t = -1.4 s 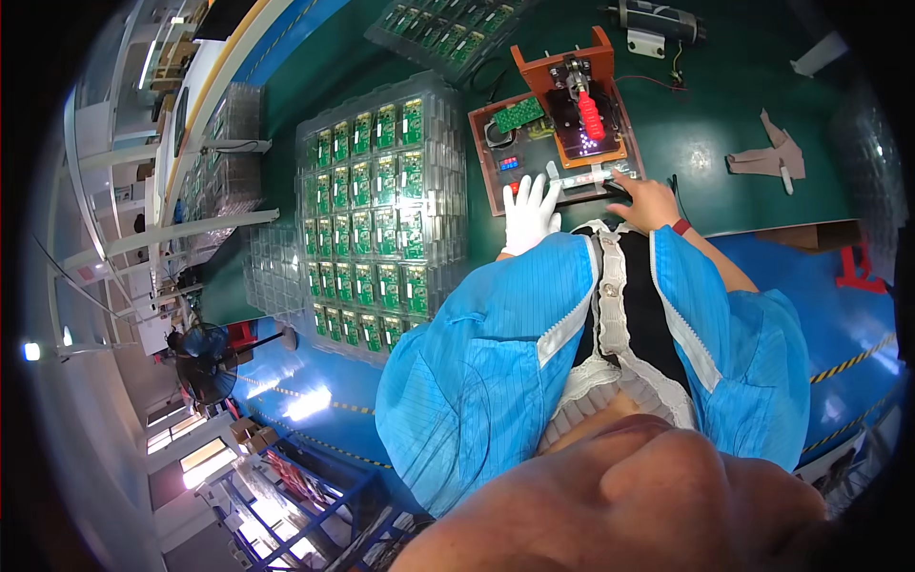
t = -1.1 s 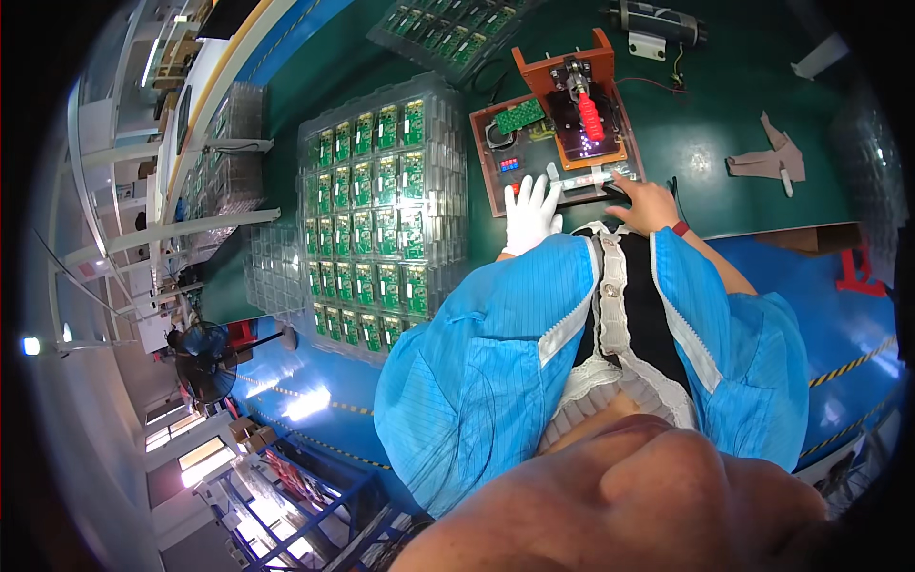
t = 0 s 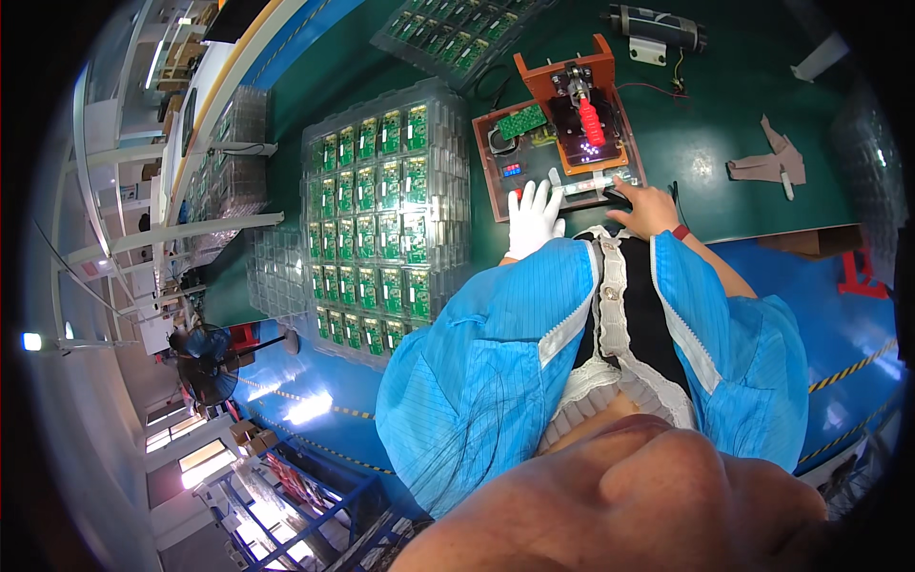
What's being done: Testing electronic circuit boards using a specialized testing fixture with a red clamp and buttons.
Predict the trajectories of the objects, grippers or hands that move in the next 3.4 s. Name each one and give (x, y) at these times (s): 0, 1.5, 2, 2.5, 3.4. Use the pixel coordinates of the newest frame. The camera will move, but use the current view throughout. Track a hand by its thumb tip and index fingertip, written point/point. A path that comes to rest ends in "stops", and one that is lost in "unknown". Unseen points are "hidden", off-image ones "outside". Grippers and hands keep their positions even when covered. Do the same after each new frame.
right hand: (617, 214)/(618, 182) (616, 214)/(618, 183) (615, 215)/(619, 183) (615, 213)/(616, 181) (626, 180)/(617, 182)

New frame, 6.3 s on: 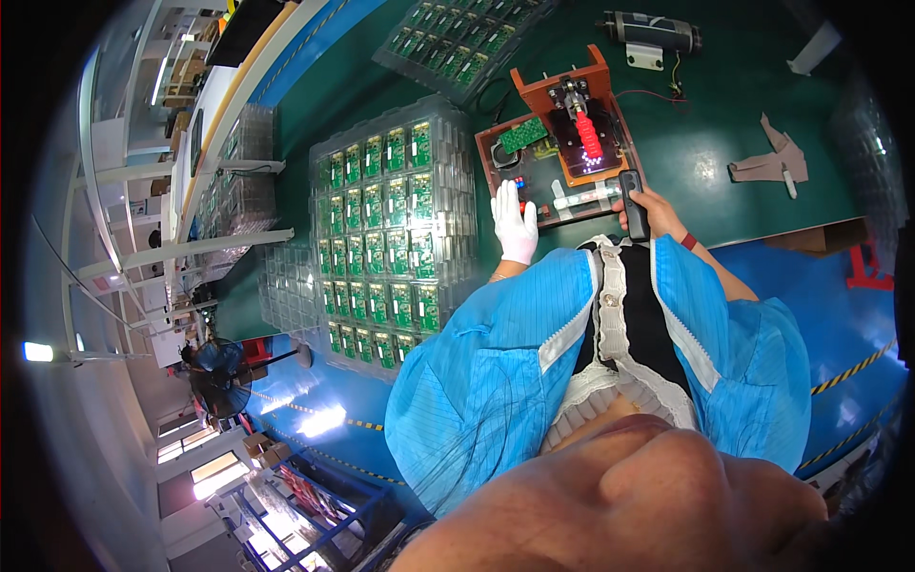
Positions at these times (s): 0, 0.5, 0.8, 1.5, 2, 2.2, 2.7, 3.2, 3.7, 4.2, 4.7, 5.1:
black remote control: (633, 204) (635, 206) (635, 205) (680, 163) (646, 188) (646, 181) (651, 194) (681, 143) (593, 55) (571, 27) (574, 18) (575, 17)
red-handled clamp lever: (588, 136) (588, 136) (588, 136) (588, 136) (588, 136) (588, 136) (588, 136) (588, 136) (560, 67) (556, 37) (565, 27) (566, 27)
right hand: (633, 191)/(620, 186) (634, 186)/(619, 190) (634, 184)/(619, 189) (665, 166)/(667, 156) (642, 201)/(641, 173) (643, 195)/(643, 172) (648, 209)/(646, 190) (658, 151)/(666, 133) (568, 81)/(567, 43) (547, 27)/(540, 17) (552, 19)/(545, 10) (553, 18)/(546, 12)

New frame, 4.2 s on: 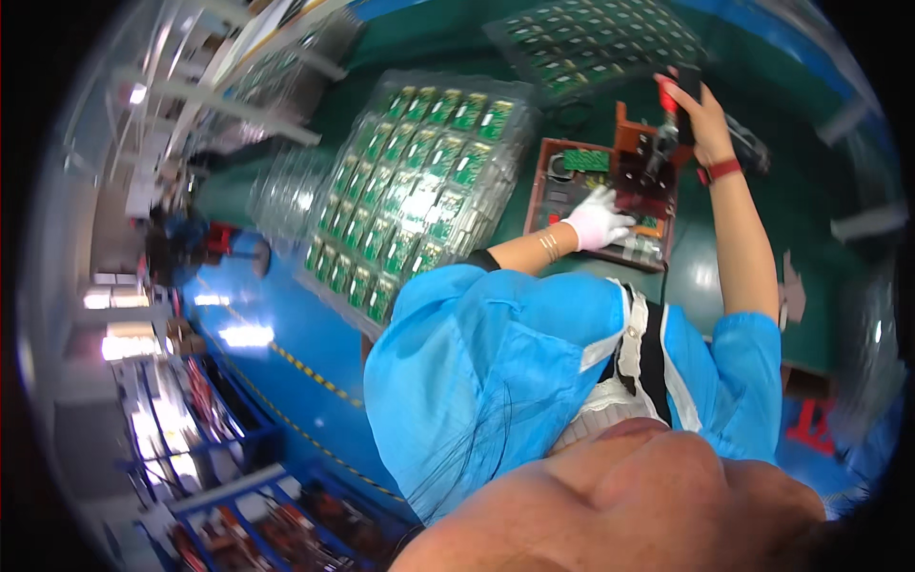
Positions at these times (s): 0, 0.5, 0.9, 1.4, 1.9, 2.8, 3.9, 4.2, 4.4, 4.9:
black remote control: (688, 97) (695, 92) (696, 92) (706, 92) (715, 98) (684, 91) hidden hidden hidden hidden
red-handled clamp lever: (668, 97) (681, 94) (683, 94) (693, 100) (706, 113) (664, 88) (650, 85) stops
green circuit board: (639, 220) (644, 222) (632, 209) (459, 134) hidden hidden hidden hidden hidden hidden
green circuit board: (586, 160) (586, 160) (586, 160) (586, 160) (586, 160) (592, 157) (633, 219) stops
left hand: (621, 228)/(623, 214) (630, 232)/(637, 221) (610, 218)/(629, 212) (444, 137)/(460, 127) (355, 147)/(358, 136) (584, 162)/(588, 144) (625, 220)/(637, 209) (625, 219)/(633, 206) (628, 220)/(638, 207) (616, 232)/(621, 218)
right hand: (670, 86)/(667, 75) (679, 82)/(675, 72) (680, 82)/(675, 74) (691, 89)/(684, 81) (700, 99)/(695, 89) (665, 80)/(662, 78) (657, 80)/(656, 85) stops

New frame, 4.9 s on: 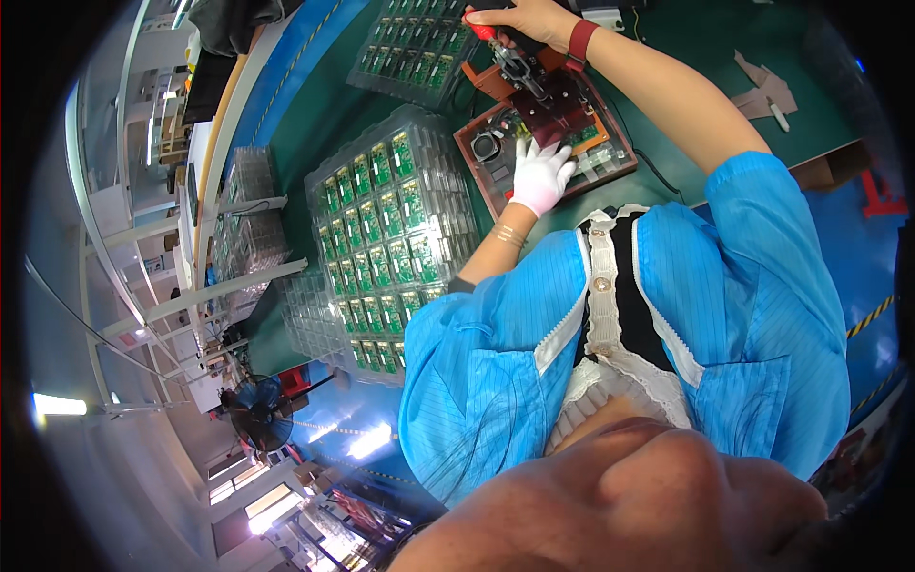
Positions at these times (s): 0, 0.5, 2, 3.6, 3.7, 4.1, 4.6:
black remote control: hidden (543, 53) (643, 144) (682, 152) (681, 159) (668, 163) (667, 164)
red-handled clamp lever: (480, 26) (524, 67) (566, 107) stops
left hand: (571, 166)/(567, 149) (527, 180)/(529, 168) (502, 177)/(489, 168) unknown
right hand: (469, 20)/(475, 22) (529, 73)/(503, 56) (637, 160)/(632, 143) (676, 131)/(669, 134) (681, 137)/(672, 141) (665, 145)/(656, 149) (664, 146)/(656, 151)

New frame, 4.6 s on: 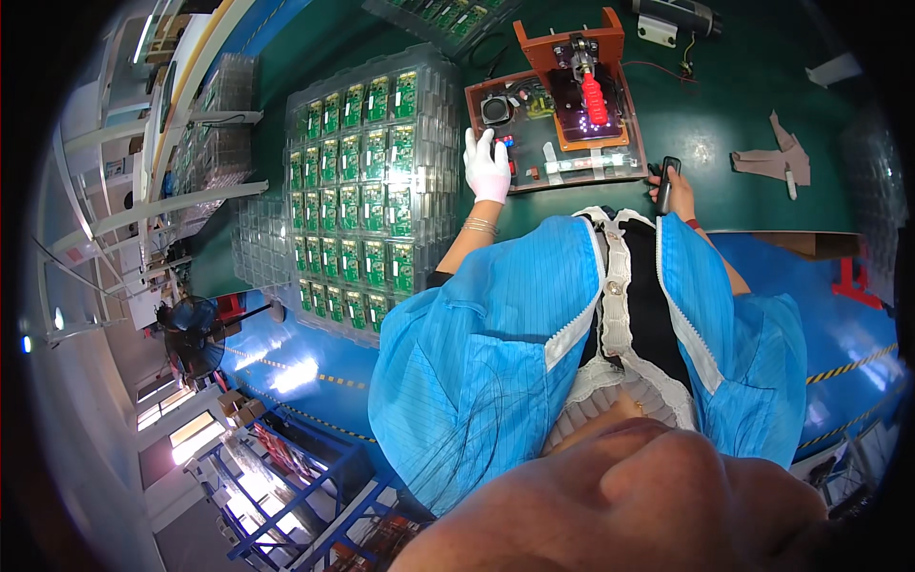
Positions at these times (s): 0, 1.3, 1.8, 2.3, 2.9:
black remote control: (668, 183) (665, 179) (676, 169) (653, 166) (677, 155)
right hand: (671, 166)/(661, 167) (665, 166)/(654, 167) (672, 160)/(665, 157) (650, 164)/(646, 158) (676, 157)/(676, 135)

